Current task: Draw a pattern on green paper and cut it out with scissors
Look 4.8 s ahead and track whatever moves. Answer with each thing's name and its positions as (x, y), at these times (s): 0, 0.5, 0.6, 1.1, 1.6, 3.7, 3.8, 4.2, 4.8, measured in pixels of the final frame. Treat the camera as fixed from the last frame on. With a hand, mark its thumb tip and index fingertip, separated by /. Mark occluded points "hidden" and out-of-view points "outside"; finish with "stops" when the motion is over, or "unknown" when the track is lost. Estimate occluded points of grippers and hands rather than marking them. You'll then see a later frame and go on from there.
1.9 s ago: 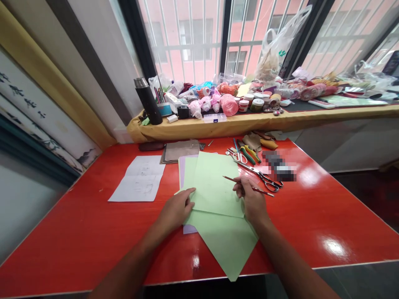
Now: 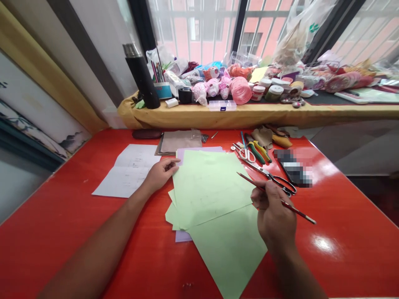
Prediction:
red pencil: (276, 198) (275, 196) (273, 197) (272, 196) (270, 196) (232, 149) stops
green paper sheet with pencil pattern: (212, 188) (211, 188) (211, 188) (211, 188) (210, 188) (194, 190) (194, 189) stops
left hand: (178, 166)/(180, 161) (177, 166)/(180, 162) (177, 166)/(180, 162) (177, 165)/(180, 162) (178, 166)/(180, 162) (169, 162)/(171, 159) (169, 162)/(171, 159) (171, 162)/(173, 160) (177, 164)/(178, 163)
right hand: (266, 179)/(254, 183) (267, 179)/(254, 182) (265, 179)/(253, 183) (265, 178)/(252, 183) (262, 179)/(249, 184) (235, 152)/(228, 152) (235, 153)/(228, 153) (227, 170)/(219, 168) (227, 186)/(219, 184)

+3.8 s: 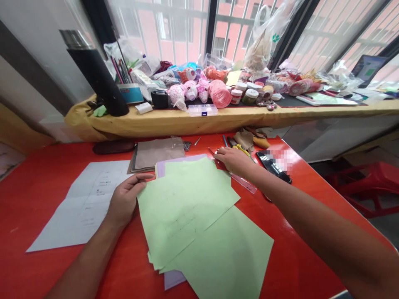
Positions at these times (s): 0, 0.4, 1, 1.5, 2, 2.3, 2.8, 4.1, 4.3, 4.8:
green paper sheet with pencil pattern: (183, 211) (183, 211) (186, 208) (180, 227) (204, 256) (203, 255) (191, 255) (187, 242) stops
left hand: (149, 182)/(151, 177) (151, 184)/(153, 179) (159, 184)/(160, 181) (146, 198)/(150, 191) (163, 235)/(171, 223) (165, 234)/(171, 223) (151, 230)/(158, 220) (148, 219)/(153, 209) (149, 220)/(154, 209) (150, 215)/(155, 208)
right hand: (222, 159)/(215, 160) (217, 181)/(208, 180) (219, 200)/(210, 199) (240, 184)/(232, 181) (233, 190)/(226, 188) (236, 188)/(230, 185) (261, 174)/(253, 172) (268, 194)/(265, 192) (267, 192)/(265, 193) (227, 162)/(231, 163)

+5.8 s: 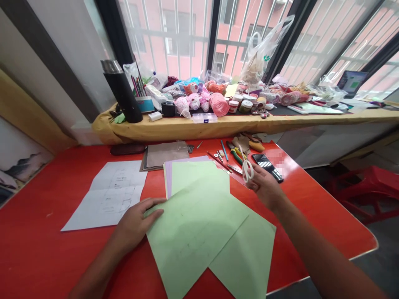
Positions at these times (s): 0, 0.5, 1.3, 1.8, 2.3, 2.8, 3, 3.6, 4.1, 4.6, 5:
green paper sheet with pencil pattern: (193, 230) (185, 196) (196, 201) (187, 169) (184, 166) (189, 176) (184, 184) (185, 188) (156, 166) (148, 170) (142, 167)
white-handled scissors: (246, 168) (232, 174) (228, 183) (232, 178) (225, 187) (231, 183) (224, 187) (234, 181) (230, 186) (222, 187) (210, 187)
left hand: (165, 207)/(167, 202) (160, 183)/(156, 176) (175, 196)/(172, 192) (164, 184)/(157, 183) (168, 186)/(162, 184) (181, 203)/(183, 196) (174, 188)/(175, 188) (184, 204)/(177, 215) (169, 187)/(168, 194) (166, 185)/(152, 208) (163, 182)/(158, 199)
right hand: (246, 168)/(240, 165) (228, 177)/(221, 171) (228, 178)/(216, 180) (233, 173)/(222, 175) (216, 189)/(212, 184) (221, 188)/(218, 179) (217, 194)/(215, 184) (225, 186)/(222, 176) (223, 183)/(217, 180) (218, 180)/(212, 181) (206, 181)/(202, 180)

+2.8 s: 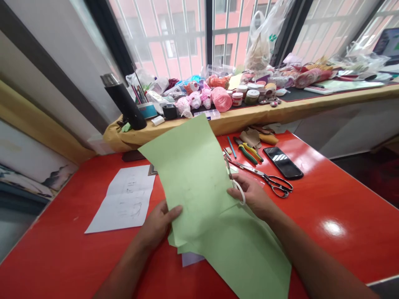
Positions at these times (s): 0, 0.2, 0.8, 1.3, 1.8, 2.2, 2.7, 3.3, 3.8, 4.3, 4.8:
green paper sheet with pencil pattern: (192, 179) (188, 186) (189, 190) (160, 170) (151, 175) (145, 172) (145, 174) (146, 174) (151, 175) (144, 175) (144, 173)
white-handled scissors: (235, 184) (229, 188) (237, 180) (233, 186) (226, 187) (214, 187) (217, 194) (212, 201) stops
left hand: (184, 206)/(188, 198) (176, 192)/(180, 190) (189, 207)/(183, 218) (174, 190)/(173, 197) (170, 188)/(157, 212) (166, 186)/(163, 203) (166, 188)/(158, 210) (167, 188)/(164, 202) (169, 189)/(165, 205) (162, 187)/(154, 207) (164, 188)/(164, 202)
right hand: (226, 189)/(223, 179) (223, 196)/(221, 184) (230, 187)/(228, 176) (227, 184)/(223, 180) (221, 181)/(218, 181) (208, 183)/(206, 181) (211, 191)/(207, 187) (205, 203)/(200, 196) (203, 207)/(200, 199) stops

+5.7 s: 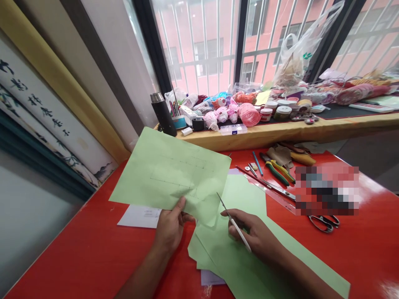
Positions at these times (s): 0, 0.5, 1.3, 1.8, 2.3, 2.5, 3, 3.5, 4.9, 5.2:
green paper sheet with pencil pattern: (174, 174) (174, 177) (178, 179) (179, 180) (180, 183) (180, 184) (177, 192) (179, 191) (182, 191) (185, 190)
white-handled scissors: (234, 222) (233, 222) (235, 219) (236, 217) (240, 216) (239, 214) (244, 215) (245, 214) (247, 211) (248, 212)
left hand: (191, 196)/(186, 207) (191, 196)/(188, 206) (194, 200)/(195, 209) (198, 203)/(198, 212) (204, 209)/(205, 221) (207, 211)/(205, 223) (209, 214)/(212, 230) (210, 214)/(213, 234) (211, 216)/(213, 236) (212, 216)/(213, 237)
right hand: (226, 225)/(221, 219) (225, 227)/(220, 219) (227, 223)/(222, 217) (229, 220)/(221, 215) (231, 218)/(224, 216) (233, 217)/(226, 217) (237, 213)/(231, 219) (239, 212)/(232, 218) (241, 210)/(229, 212) (243, 209)/(230, 211)

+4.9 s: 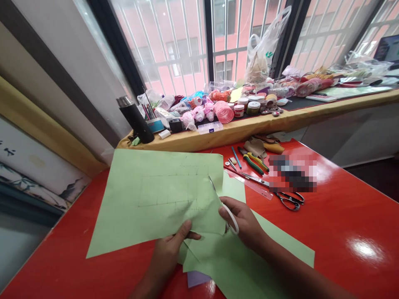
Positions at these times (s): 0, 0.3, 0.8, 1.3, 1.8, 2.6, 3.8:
right hand: (217, 206)/(210, 210) (219, 205)/(210, 209) (218, 205)/(217, 215) (217, 206)/(216, 214) (218, 204)/(211, 209) (217, 205)/(215, 213) (218, 205)/(215, 213)

